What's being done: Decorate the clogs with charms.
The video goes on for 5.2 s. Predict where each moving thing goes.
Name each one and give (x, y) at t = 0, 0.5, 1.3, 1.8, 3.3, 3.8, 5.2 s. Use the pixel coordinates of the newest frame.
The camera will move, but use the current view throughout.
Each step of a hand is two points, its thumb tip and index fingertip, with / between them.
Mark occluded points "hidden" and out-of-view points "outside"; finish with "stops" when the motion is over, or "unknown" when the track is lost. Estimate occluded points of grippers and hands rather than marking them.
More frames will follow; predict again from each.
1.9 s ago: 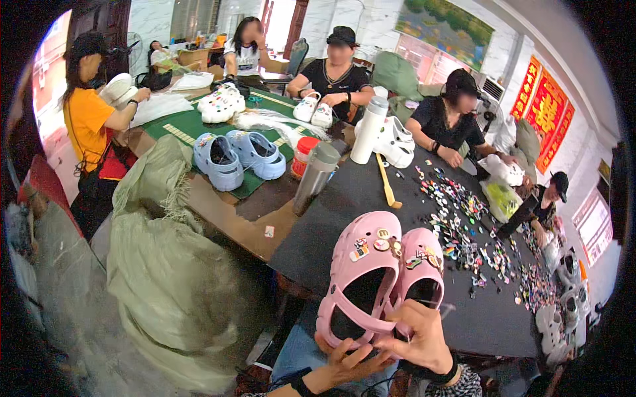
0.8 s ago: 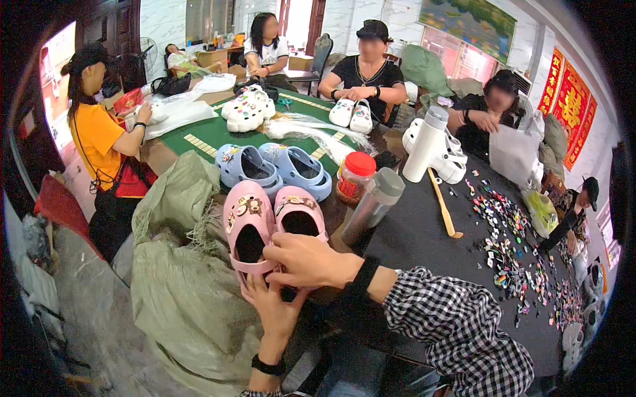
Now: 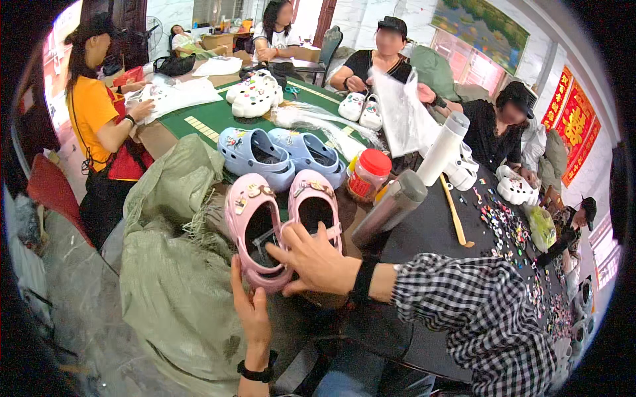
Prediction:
pink clog with charms: (255, 228) (246, 179) (227, 162) stops
pink clog with charms: (315, 208) (318, 169) (327, 163) (317, 174) stops
green woven sack: (179, 278) (179, 278) (182, 271) (186, 297) (196, 287) stops
left hand: (261, 287)/(235, 258) (274, 275)/(259, 248) (197, 328)/(190, 320) outside/(275, 385) (185, 357)/(187, 352) (281, 314)/(277, 303) (254, 359)/(251, 345)
right hand: (289, 290)/(271, 245) (282, 219)/(274, 178) (289, 189)/(286, 159) (231, 292)/(210, 290) (261, 332)/(267, 322) (285, 332)/(277, 328) (280, 326)/(283, 329)

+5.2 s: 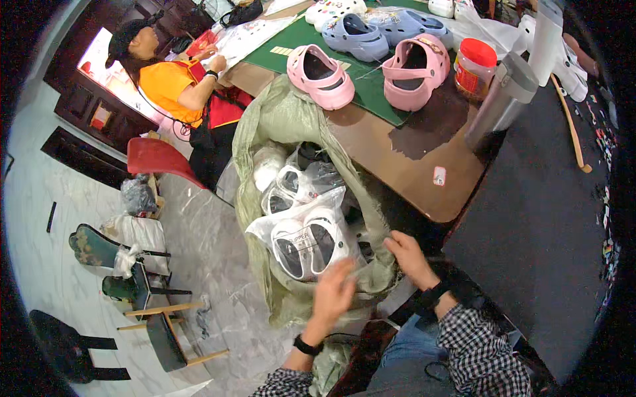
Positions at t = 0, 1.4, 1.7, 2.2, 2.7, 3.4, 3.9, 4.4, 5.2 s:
green woven sack: (303, 208) (313, 217) (319, 208) (316, 215) stops
white clog with charms: (324, 241) (324, 241) (330, 247) (316, 281) (308, 300) (510, 241) (527, 207) (544, 234) (537, 231)
white clog with charms: (291, 248) (291, 248) (291, 252) (384, 273) (386, 308) (598, 234) (585, 231) (596, 259) (594, 247)
clear plastic shoe bag: (303, 235) (303, 235) (309, 241) (334, 280) (334, 305) (551, 242) (551, 227) (565, 255) (558, 246)
left hand: (352, 279)/(352, 263) (262, 271)/(247, 264) (262, 225)/(250, 223) (294, 291)/(296, 283) (319, 328)/(315, 316) (471, 393)/(502, 381) (509, 313)/(542, 297) (481, 365)/(483, 351) (488, 362)/(492, 360)
right hand: (385, 243)/(388, 247) (407, 295)/(403, 293) (399, 306)/(393, 301) (336, 296)/(319, 265) (352, 312)/(318, 295) unknown

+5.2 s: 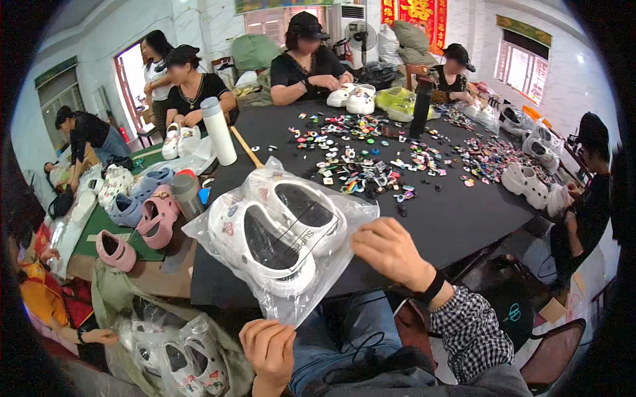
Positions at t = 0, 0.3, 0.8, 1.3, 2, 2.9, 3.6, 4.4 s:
white clog with charms: (260, 246) (261, 240) (265, 242) (258, 238) (263, 240) (325, 288) (349, 318) (375, 287)
white clog with charms: (303, 208) (302, 203) (305, 208) (300, 202) (301, 201) (317, 230) (337, 252) (379, 211)
clear plastic shoe bag: (281, 238) (282, 235) (288, 235) (284, 231) (286, 237) (292, 271) (294, 274) (281, 261)
left hand: (297, 334)/(292, 330) (294, 331)/(291, 328) (302, 330)/(296, 329) (299, 324)/(294, 322) (338, 321)/(331, 319) (251, 319)/(251, 313) (202, 291)/(203, 278) (161, 299)/(167, 292)
right hand: (364, 256)/(357, 248) (384, 218)/(382, 213) (398, 213)/(398, 208) (344, 298)/(324, 290) (334, 282)/(314, 261) (367, 274)/(354, 259) (409, 287)/(393, 277) (445, 245)/(439, 231)

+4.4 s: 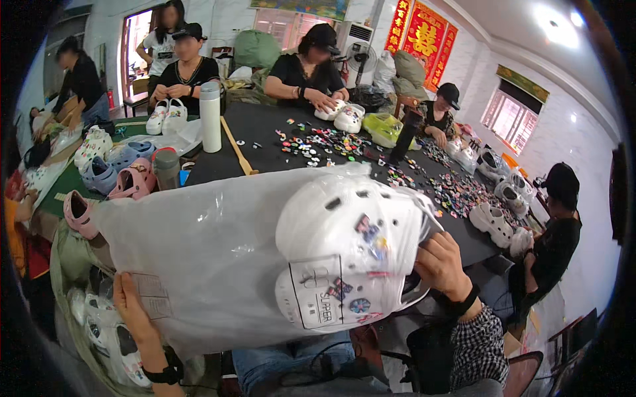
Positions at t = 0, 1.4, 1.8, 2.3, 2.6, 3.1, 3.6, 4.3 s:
white clog with charms: (338, 296) (347, 294) (289, 239) (276, 243) (276, 243) (276, 243) (276, 243) (282, 248)
white clog with charms: (353, 223) (344, 229) (313, 197) (314, 200) (314, 200) (314, 200) (314, 200) (316, 205)
clear plastic shoe bag: (248, 258) (158, 285) (120, 280) (171, 285) (81, 192) (75, 165) stops
left hand: (124, 275)/(130, 268) (72, 305)/(73, 290) (98, 321)/(78, 304) (224, 351)/(222, 336) (187, 356)/(189, 347) (220, 344)/(226, 337) (253, 339)/(261, 331) (332, 315)/(345, 307)
right hand: (412, 263)/(408, 250) (397, 261)/(395, 245) (338, 230)/(344, 215) (190, 282)/(169, 267) (81, 175)/(69, 167) (117, 193)/(110, 182) (340, 124)/(326, 113) (355, 268)/(331, 238)

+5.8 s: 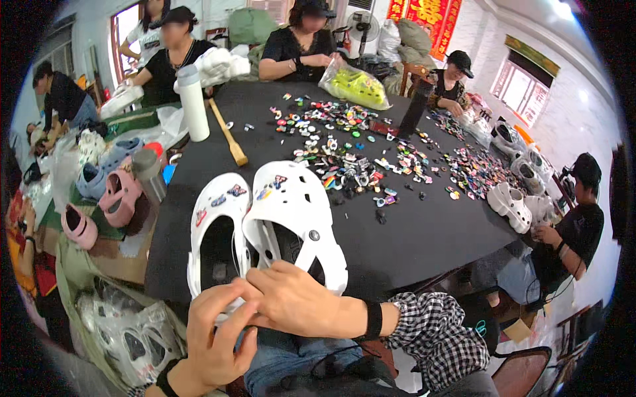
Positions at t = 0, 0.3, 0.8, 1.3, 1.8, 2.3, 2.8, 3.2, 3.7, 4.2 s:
white clog with charms: (219, 238) (221, 241) (227, 254) (234, 269) (233, 269) (239, 265) (236, 261) (222, 257) (222, 265) (206, 275)
white clog with charms: (293, 223) (311, 223) (366, 243) (371, 261) (350, 256) (329, 257) (292, 232) stops
left hand: (252, 329)/(255, 302) (257, 319)/(241, 275) (269, 340)/(275, 322) (292, 354)/(251, 313) (229, 314)/(243, 288) (231, 305)/(237, 279) (223, 294)/(235, 262) (207, 280)/(220, 251) (226, 310)/(216, 295) (221, 322)/(205, 312)
right hand: (254, 315)/(243, 286) (307, 303)/(298, 252) (364, 330)/(372, 306) (353, 346)/(360, 329) (349, 342)/(354, 330) (338, 344)/(341, 334) (305, 313)/(302, 290) (369, 241)/(355, 212) (375, 160)/(372, 156) (353, 166)/(352, 162)

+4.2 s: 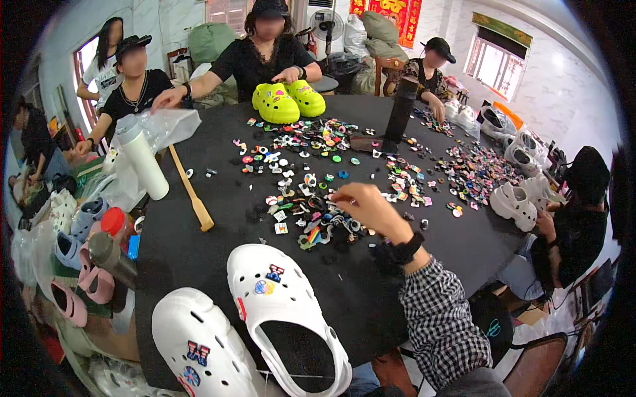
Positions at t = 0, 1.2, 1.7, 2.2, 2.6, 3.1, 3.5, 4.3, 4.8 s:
white clog with charms: (202, 347) (207, 348) (208, 350) (210, 350) (210, 350) (204, 341) (194, 325) (197, 330) (207, 336)
left hand: outside/(211, 393) outside outside outside outside outside (242, 382)/(227, 377) (234, 386)/(220, 381) (234, 393)/(221, 388)
right hand: (339, 205)/(337, 199) (354, 209)/(351, 203) (337, 222)/(332, 215) (354, 215)/(349, 207) (350, 224)/(346, 217) (347, 217)/(343, 208) (335, 221)/(336, 214) (330, 228)/(323, 220) (356, 190)/(352, 187)

